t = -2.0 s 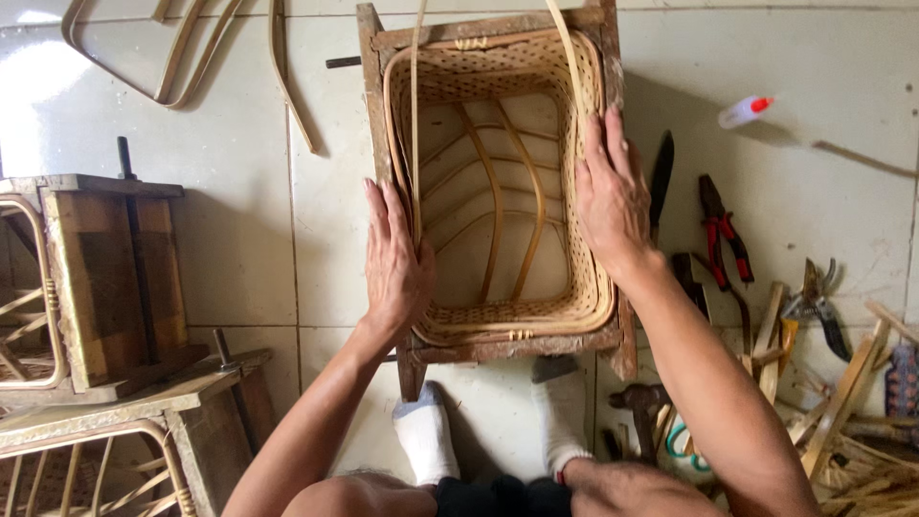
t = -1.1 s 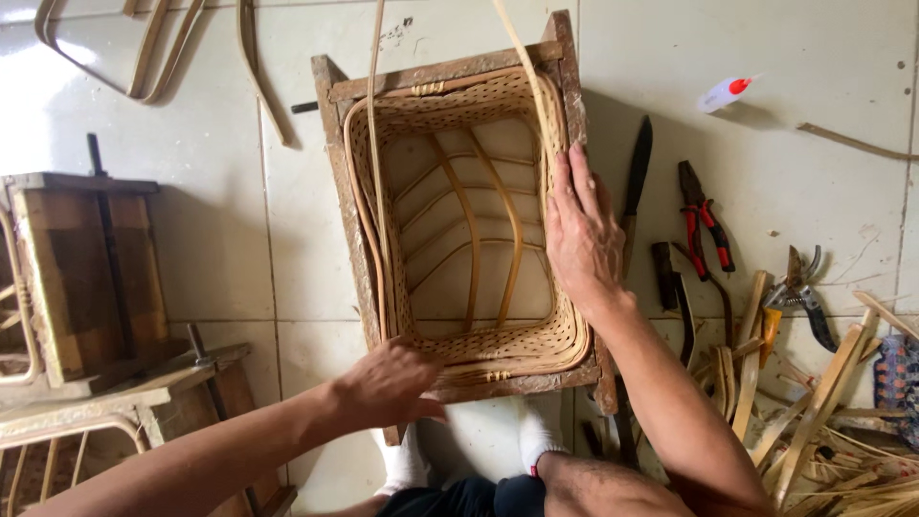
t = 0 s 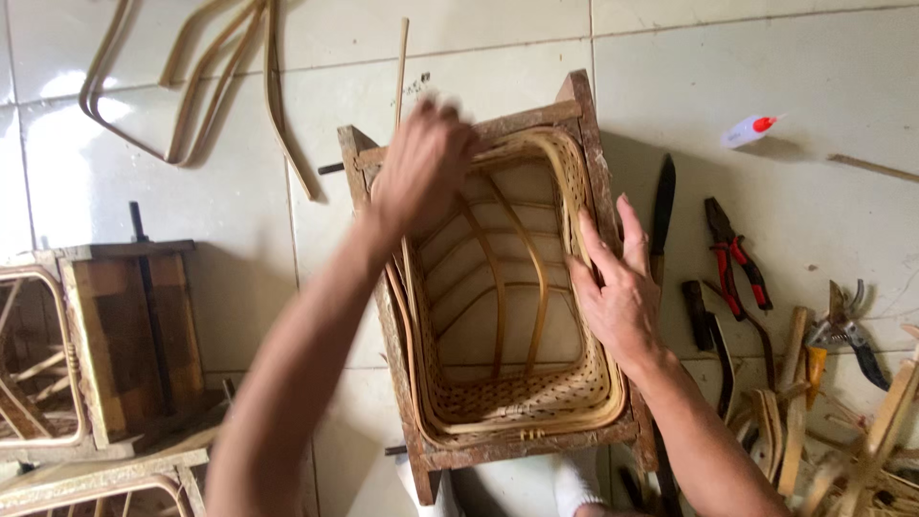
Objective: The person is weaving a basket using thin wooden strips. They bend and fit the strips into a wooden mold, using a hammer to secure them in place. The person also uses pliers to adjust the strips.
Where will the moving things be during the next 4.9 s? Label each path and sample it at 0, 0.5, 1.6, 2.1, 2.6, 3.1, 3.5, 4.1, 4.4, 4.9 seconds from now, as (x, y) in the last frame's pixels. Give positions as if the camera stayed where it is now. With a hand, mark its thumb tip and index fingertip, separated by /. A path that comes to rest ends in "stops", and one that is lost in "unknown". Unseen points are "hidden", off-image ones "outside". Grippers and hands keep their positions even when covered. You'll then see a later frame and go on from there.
wooden mold with woven basket: (497, 284) (479, 287) (491, 305) (487, 298) (482, 300) (465, 283) (457, 282) (482, 275) (475, 275) (481, 284)
thin bamboo rim strip: (524, 422) (508, 420) (512, 437) (513, 434) (512, 442) (499, 427) (502, 423) (505, 415) (498, 413) (503, 423)
left hand: (476, 137)/(465, 148) (467, 165)/(466, 155) (522, 153)/(486, 124) (535, 162)/(485, 129) (480, 184)/(489, 129) (474, 409)/(441, 431) (475, 415)/(443, 429) (382, 208)/(336, 158) (371, 224)/(341, 170) (373, 229)/(342, 177)
right hand: (574, 263)/(586, 215) (567, 253)/(603, 196) (569, 180)/(589, 156) (554, 199)/(615, 150) (568, 337)/(581, 334) (596, 425)/(614, 413) (587, 422)/(607, 407) (438, 459)/(427, 415) (437, 451)/(414, 408) (470, 428)/(452, 399)

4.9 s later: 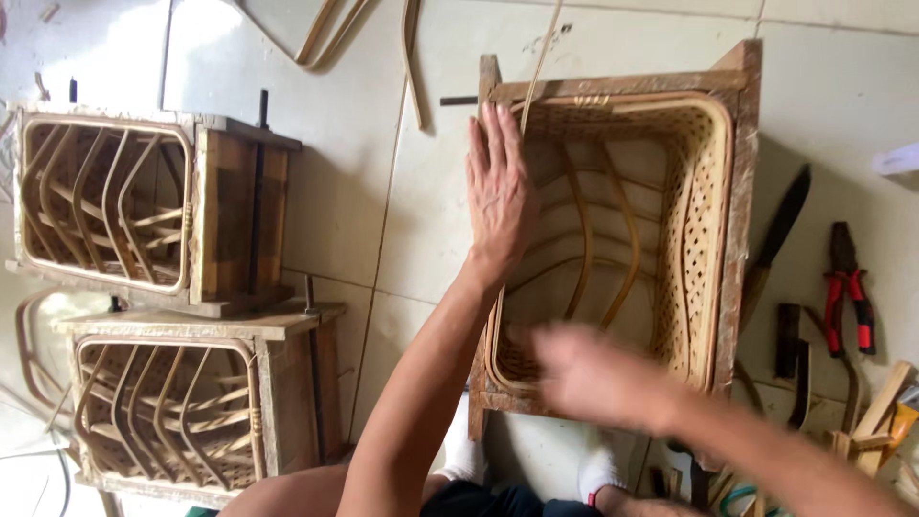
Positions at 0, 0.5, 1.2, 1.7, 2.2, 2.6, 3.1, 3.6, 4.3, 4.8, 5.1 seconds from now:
left hand: (510, 167)/(502, 105) (492, 210)/(484, 139) (495, 258)/(454, 210) (520, 145)/(472, 105) (511, 146)/(484, 123) (512, 147)/(478, 109) (500, 146)/(466, 108) (498, 144)/(458, 105) (498, 143)/(456, 102) (500, 144)/(460, 106) (504, 148)/(464, 103)
right hand: (561, 387)/(544, 356) (573, 95)/(597, 85) (576, 109)/(592, 115) (563, 115)/(582, 117) (552, 118)/(562, 110) (530, 105)/(539, 106) (481, 353)/(494, 350) (471, 371)/(508, 365) (468, 362)/(508, 368) (507, 413)/(506, 370) (517, 383)/(515, 351)

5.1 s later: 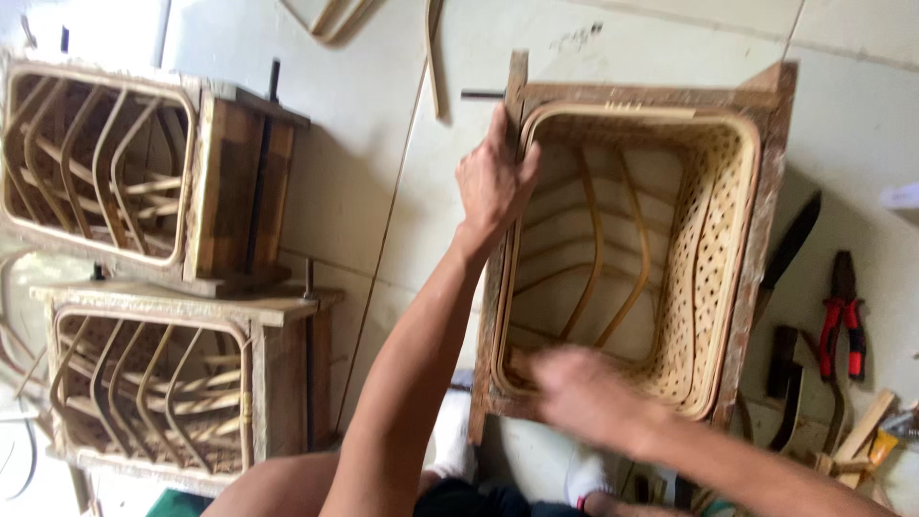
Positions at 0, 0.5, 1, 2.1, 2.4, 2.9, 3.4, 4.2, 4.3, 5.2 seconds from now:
wooden mold with woven basket: (632, 256) (621, 250) (629, 256) (636, 247) (633, 249) (641, 242) (619, 235) (629, 244) (633, 238) (638, 242)
thin bamboo rim strip: (603, 392) (606, 394) (617, 395) (628, 388) (620, 388) (623, 377) (607, 376) (617, 385) (625, 384) (628, 386)
left hand: (534, 147)/(499, 99) (531, 146)/(497, 95) (538, 140)/(506, 86) (645, 108)/(655, 105) (649, 102)/(659, 99) (635, 113)/(657, 104) (653, 89)/(644, 99) (636, 98)/(648, 99) (640, 99)/(657, 95) (636, 104)/(661, 94)
right hand: (530, 377)/(529, 346) (679, 124)/(679, 111) (685, 112)/(685, 110) (731, 143)/(827, 97) (751, 137)/(788, 118) outside (874, 404)/(906, 397) (900, 433)/outside (900, 432)/outside (837, 345)/(825, 298)

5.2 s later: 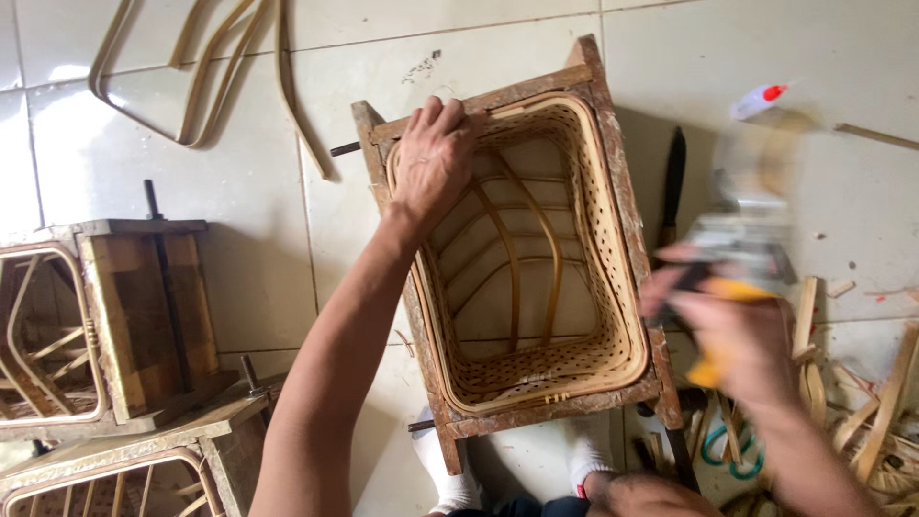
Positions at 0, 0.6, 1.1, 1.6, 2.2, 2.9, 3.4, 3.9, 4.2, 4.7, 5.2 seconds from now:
wooden mold with woven basket: (517, 251) (511, 247) (505, 247) (504, 247) (508, 257) (502, 257) (500, 245) (500, 235) (498, 234) (496, 231) (499, 247)
thin bamboo rim strip: (550, 389) (543, 388) (541, 390) (538, 391) (548, 392) (537, 391) (538, 377) (535, 368) (534, 366) (533, 359) (534, 377)
pruning shears with yellow and black handles: (732, 258) (518, 207) (505, 185) (500, 184) (874, 298) (841, 306) stops
left hand: (465, 130)/(482, 115) (467, 132)/(475, 111) (460, 137)/(472, 113) (450, 138)/(468, 111) (451, 143)/(498, 113) (485, 138)/(473, 113) (484, 141)/(474, 109) (484, 147)/(488, 125) (483, 148)/(484, 132) (482, 148)/(483, 133) (488, 155)/(482, 142)
right hand: (689, 303)/(672, 260) (510, 242)/(527, 248) (501, 225)/(513, 225) (495, 214)/(505, 213) (842, 321)/outside (515, 127)/(513, 144) (494, 122)/(505, 132) (508, 121)/(506, 136) (506, 122)/(505, 134) (503, 125)/(499, 125) (500, 123)/(493, 134)

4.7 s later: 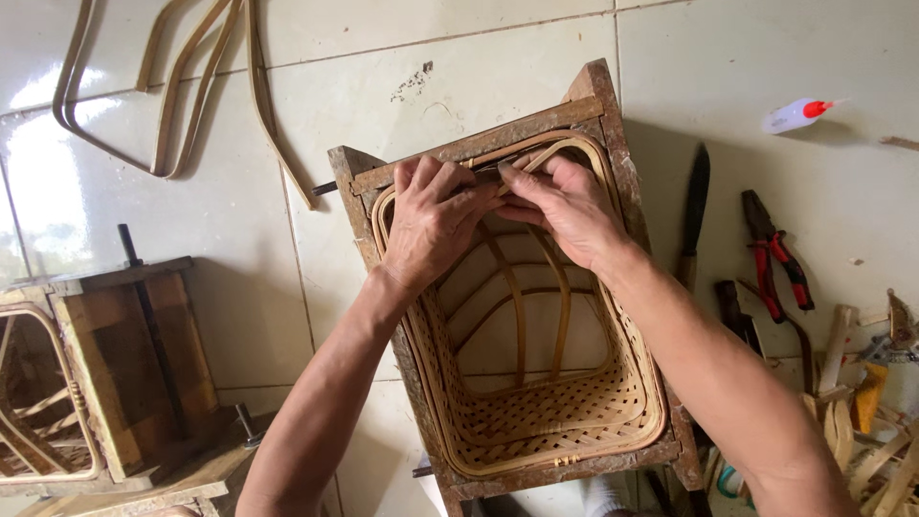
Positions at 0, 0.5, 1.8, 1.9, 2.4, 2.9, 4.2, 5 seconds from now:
dark metal hammer: outside outside outside outside outside (766, 512) outside (656, 468)
right hand: (518, 178)/(513, 175) (515, 179)/(507, 185) (661, 444)/(689, 439) (661, 449)/(688, 441) (740, 465)/(736, 450) (758, 510)/(761, 497) (574, 472)/(554, 423) (689, 483)/(684, 464)

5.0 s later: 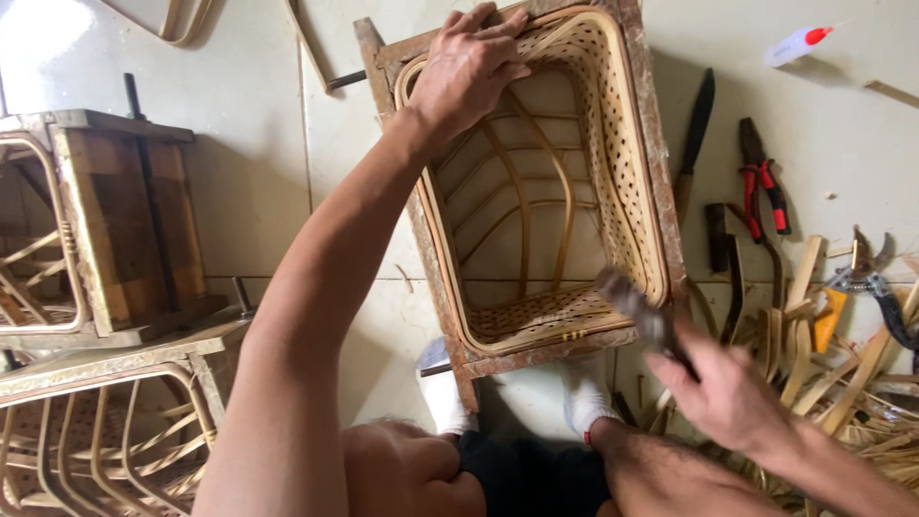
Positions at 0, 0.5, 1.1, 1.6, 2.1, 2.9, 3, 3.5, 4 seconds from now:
wooden mold with woven basket: (528, 180) (524, 178) (529, 177) (532, 182) (529, 175) (542, 185) (541, 182) (553, 185) (553, 182)
dark metal hammer: (649, 322) (666, 355) (675, 407) (650, 377) stops
right hand: (665, 368)/(662, 354) (684, 378)/(673, 347) (664, 410)/(668, 392) (632, 363)/(627, 343) (472, 353)/(493, 349) (543, 242)/(534, 227) (520, 213)/(519, 221) (427, 193)/(426, 170) (429, 197)/(415, 182)

